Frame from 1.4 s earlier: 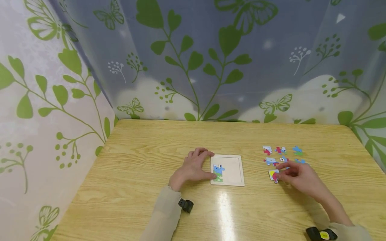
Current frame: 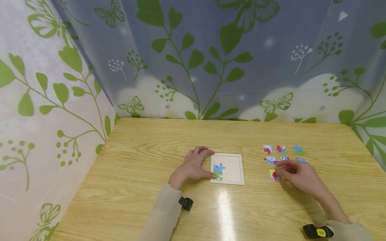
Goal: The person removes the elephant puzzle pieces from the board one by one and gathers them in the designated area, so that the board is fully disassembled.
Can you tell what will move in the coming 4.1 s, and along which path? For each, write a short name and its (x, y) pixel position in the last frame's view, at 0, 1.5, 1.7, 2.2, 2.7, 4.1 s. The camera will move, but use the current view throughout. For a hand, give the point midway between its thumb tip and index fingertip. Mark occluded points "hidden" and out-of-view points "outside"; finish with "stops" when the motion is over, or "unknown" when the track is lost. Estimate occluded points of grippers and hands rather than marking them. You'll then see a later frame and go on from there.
right hand: (271, 166) (224, 162) (222, 164) (220, 165) (221, 164) (221, 162)

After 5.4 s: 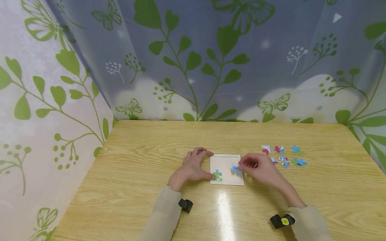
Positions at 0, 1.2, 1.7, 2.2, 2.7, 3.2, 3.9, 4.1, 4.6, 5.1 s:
blue puzzle piece with eye: (237, 170) (270, 174) (282, 175) (289, 177) stops
right hand: (236, 165) (268, 168) (279, 169) (286, 170) (285, 169) (280, 167) (250, 166) (241, 166) (226, 169) (220, 173)

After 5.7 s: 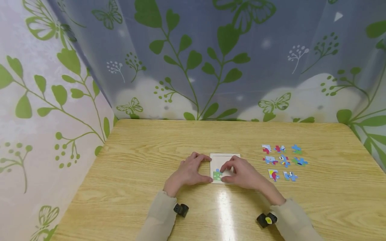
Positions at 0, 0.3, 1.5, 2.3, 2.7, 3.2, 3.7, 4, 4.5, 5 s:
green corner puzzle piece: (217, 175) (218, 175) (223, 174) (241, 175) (256, 175) (276, 175) (289, 176) (295, 176) (303, 177) (306, 177)
right hand: (221, 173) (221, 172) (225, 169) (242, 170) (257, 169) (277, 170) (288, 171) (294, 171) (301, 172) (304, 171)

